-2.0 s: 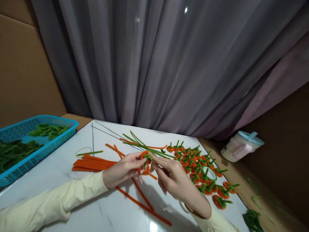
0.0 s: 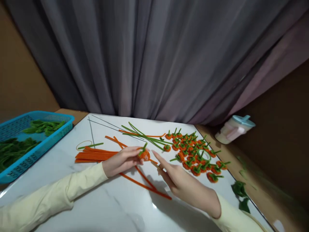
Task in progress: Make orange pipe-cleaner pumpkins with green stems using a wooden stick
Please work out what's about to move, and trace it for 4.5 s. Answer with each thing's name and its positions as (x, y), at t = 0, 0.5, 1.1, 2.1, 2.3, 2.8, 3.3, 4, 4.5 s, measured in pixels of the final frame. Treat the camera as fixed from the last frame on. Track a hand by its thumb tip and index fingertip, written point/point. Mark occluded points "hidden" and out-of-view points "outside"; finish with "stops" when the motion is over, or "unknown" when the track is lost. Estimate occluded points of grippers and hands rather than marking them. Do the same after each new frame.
orange pipe-cleaner pumpkin with green stem: (144, 155) (146, 174) (148, 179) (151, 179) (151, 178) (152, 175) (155, 184) (154, 180) (157, 184)
thin wooden stick: (156, 166) (158, 180) hidden hidden hidden hidden hidden hidden hidden
left hand: (143, 153)/(146, 154) (147, 169)/(151, 174) (147, 179)/(148, 179) (154, 175)/(155, 179) (155, 174)/(156, 176) (156, 171)/(155, 172) (158, 177)/(156, 180) (156, 179)/(153, 178) (152, 184)/(159, 185)
right hand: (163, 174)/(152, 152) (160, 175)/(155, 171) (159, 183)/(151, 177) (159, 184)/(155, 182) (160, 183)/(158, 184) (167, 186)/(157, 179) (166, 189)/(157, 183) (168, 189)/(159, 181) (170, 184)/(164, 190)

